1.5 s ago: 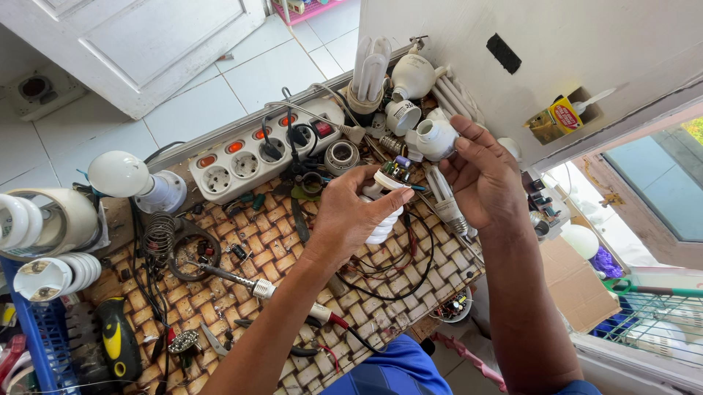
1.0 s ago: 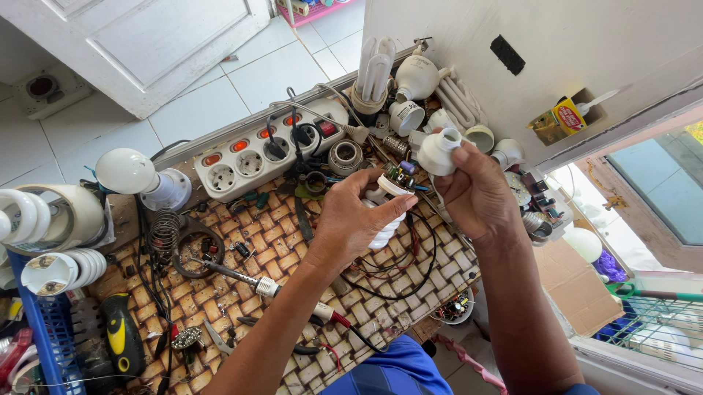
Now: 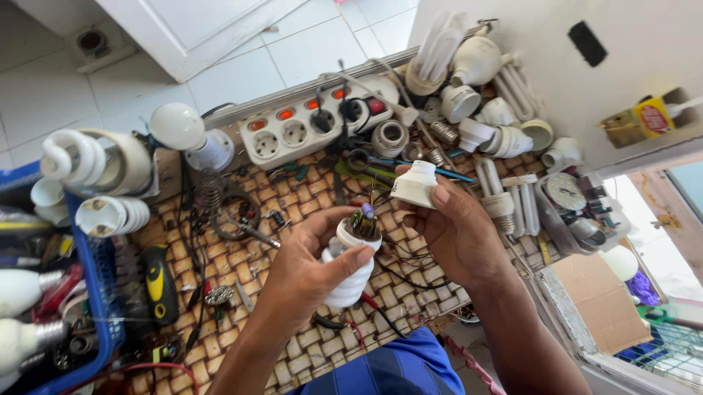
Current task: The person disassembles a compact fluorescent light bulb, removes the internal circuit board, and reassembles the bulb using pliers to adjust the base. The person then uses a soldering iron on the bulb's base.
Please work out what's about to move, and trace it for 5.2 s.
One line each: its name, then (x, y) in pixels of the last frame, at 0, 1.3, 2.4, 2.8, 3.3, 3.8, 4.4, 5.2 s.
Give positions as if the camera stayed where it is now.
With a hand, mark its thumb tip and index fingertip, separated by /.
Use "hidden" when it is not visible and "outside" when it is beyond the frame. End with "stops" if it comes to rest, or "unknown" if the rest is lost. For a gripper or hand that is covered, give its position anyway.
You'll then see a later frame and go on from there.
spiral fluorescent bulb with circuit board: (350, 257) (282, 333) (264, 324) (280, 341) (287, 345) (301, 341) (319, 301) (438, 213)
white plastic bulb housing: (415, 184) (309, 275) (292, 295) (296, 291) (300, 287) (316, 286) (351, 271) (494, 179)
left hand: (370, 251)/(361, 210) (297, 325)/(308, 292) (297, 333)/(280, 295) (292, 323)/(298, 291) (276, 309)/(314, 296) (303, 309)/(326, 291) (358, 307)/(344, 269) (470, 236)/(439, 195)
right hand: (437, 191)/(400, 172) (319, 287)/(308, 256) (302, 316)/(291, 272) (310, 294)/(295, 266) (313, 290)/(296, 267) (327, 306)/(307, 267) (361, 294)/(342, 251) (502, 192)/(483, 162)

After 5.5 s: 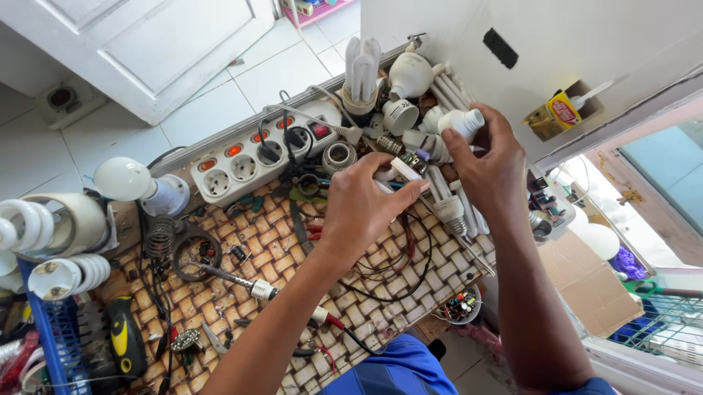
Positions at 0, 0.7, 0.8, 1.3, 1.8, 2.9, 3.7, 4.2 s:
spiral fluorescent bulb with circuit board: (398, 179) (381, 175) (381, 173) (381, 173) (391, 174) (382, 182) (279, 304) (241, 342)
white plastic bulb housing: (460, 125) (440, 102) stops
off-white Philips bulb housing: (432, 146) (440, 145) (440, 146) (443, 149) (442, 149) (460, 136) (352, 225) (298, 259)
left hand: (421, 184)/(390, 163) (408, 173)/(380, 157) (407, 173)/(380, 157) (407, 173)/(379, 157) (414, 168)/(387, 155) (407, 179)/(382, 164) (305, 310)/(298, 271) (258, 344)/(262, 301)
right hand: (446, 131)/(475, 106) (439, 156)/(443, 125) (430, 156)/(433, 126) (442, 166)/(441, 132) (436, 164)/(438, 129) (431, 152)/(455, 118) (347, 253)/(336, 208) (280, 289)/(272, 244)

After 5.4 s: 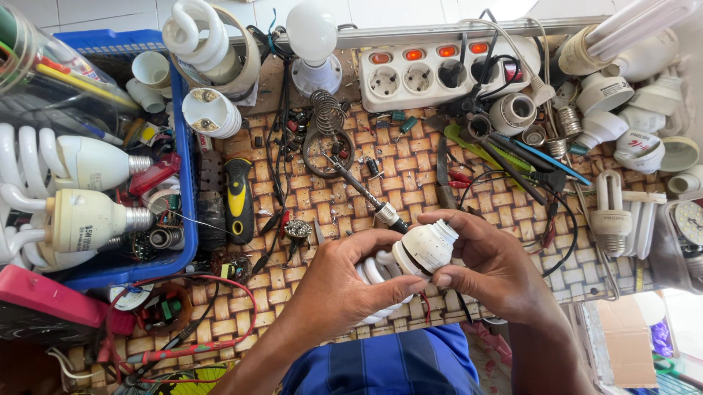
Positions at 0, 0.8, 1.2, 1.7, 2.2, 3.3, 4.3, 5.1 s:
spiral fluorescent bulb with circuit board: (383, 282) (370, 301) (377, 302) (379, 301) (377, 300) (377, 306) stops
off-white Philips bulb housing: (429, 245) (441, 234) (443, 242) (433, 248) (428, 251) (432, 252) (422, 268) (415, 276)
left hand: (422, 284)/(413, 253) (392, 306)/(390, 266) (397, 312)/(396, 272) (408, 305)/(404, 271) (406, 303)/(402, 272) (399, 296)/(405, 273) (403, 295)/(407, 275) (405, 299)/(412, 278)
right hand: (434, 277)/(420, 221) (470, 235)/(423, 214) (475, 240)/(423, 220) (453, 273)/(424, 228) (442, 281)/(415, 228) (444, 280)/(427, 225) (428, 297)/(413, 249) (427, 308)/(404, 265)

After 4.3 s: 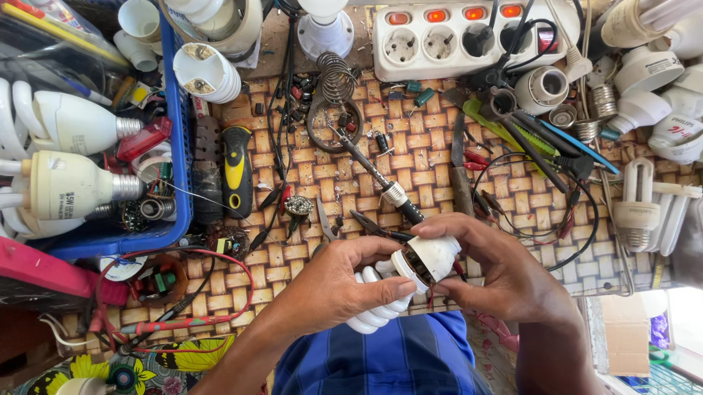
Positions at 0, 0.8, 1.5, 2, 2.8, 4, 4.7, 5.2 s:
spiral fluorescent bulb with circuit board: (381, 292) (383, 295) (382, 288) (391, 289) (405, 288) (396, 286) (394, 288) (397, 305)
off-white Philips bulb housing: (433, 256) (426, 265) (414, 244) (425, 232) (419, 224) (410, 223) (415, 226) (419, 237)
left hand: (412, 285)/(417, 262) (414, 289)/(421, 265) (408, 268)/(417, 249) (392, 249)/(409, 221) (395, 271)/(396, 231) (402, 267)/(387, 231) (402, 265)/(386, 231) (393, 272)/(393, 245)
right hand: (437, 287)/(424, 235) (436, 299)/(414, 252) (434, 270)/(430, 234) (431, 267)/(439, 219) (442, 249)/(429, 208) (440, 227)/(420, 208) (443, 260)/(425, 210) (437, 265)/(414, 219)

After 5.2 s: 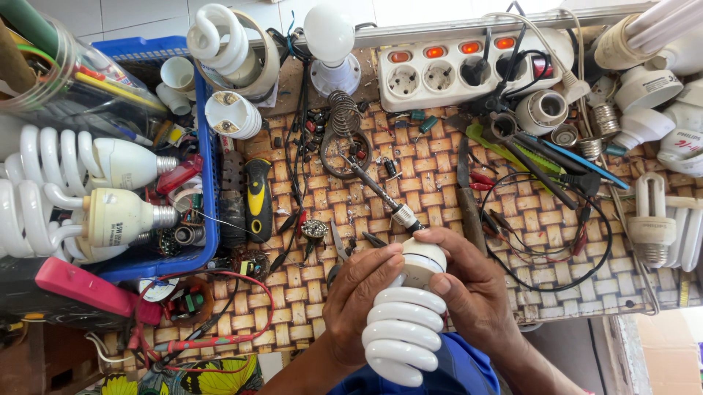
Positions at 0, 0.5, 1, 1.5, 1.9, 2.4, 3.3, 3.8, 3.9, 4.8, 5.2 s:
spiral fluorescent bulb with circuit board: (404, 319) (411, 329) (420, 338) (411, 332) (409, 343) (415, 344) (382, 322) (379, 321) stops
off-white Philips bulb housing: (423, 255) (431, 259) (426, 269) (417, 272) (420, 280) (422, 279) (396, 264) (394, 266) (393, 264) (399, 298) (402, 300)
left hand: (399, 287)/(398, 262) (405, 296)/(404, 267) (403, 301)/(417, 272) (402, 297)/(405, 257) (404, 302)/(404, 269) (406, 301)/(405, 267) (389, 282)/(385, 246) (377, 274)/(391, 241) (386, 280)/(391, 237) (418, 325)/(404, 270) (418, 324)/(406, 271)
right hand: (441, 280)/(420, 238) (448, 289)/(433, 248) (435, 301)/(435, 267) (435, 300)/(422, 251) (440, 311)/(421, 268) (442, 313)/(418, 267) (391, 303)/(390, 246) (401, 305)/(398, 256) (398, 303)/(390, 252) (429, 274)/(424, 269) (423, 273)/(423, 271)

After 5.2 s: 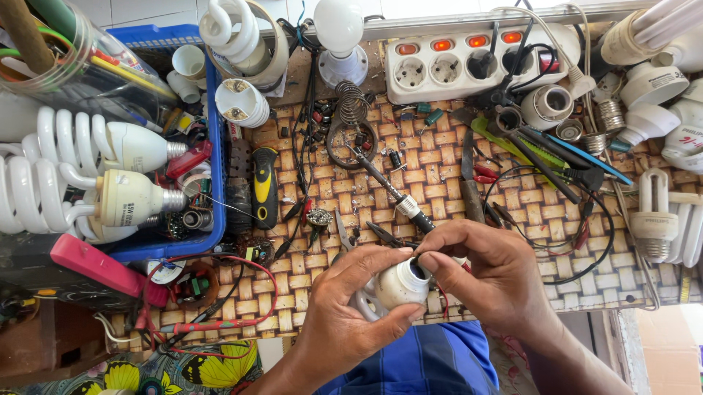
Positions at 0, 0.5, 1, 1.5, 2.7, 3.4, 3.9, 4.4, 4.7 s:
left hand: (420, 306)/(408, 255) (418, 303)/(406, 254) (421, 305)/(410, 255) (426, 316)/(406, 262) (420, 306)/(404, 257) (418, 303)/(408, 256) (403, 301)/(404, 252) (409, 297)/(409, 250) (410, 295)/(408, 249)
right hand: (426, 258)/(426, 256) (420, 250)/(423, 255) (430, 257)/(428, 254) (444, 276)/(442, 272) (436, 280)/(437, 278) (436, 282)/(436, 280) (432, 286)/(431, 280) (432, 288)/(432, 279) (430, 278)/(430, 273)

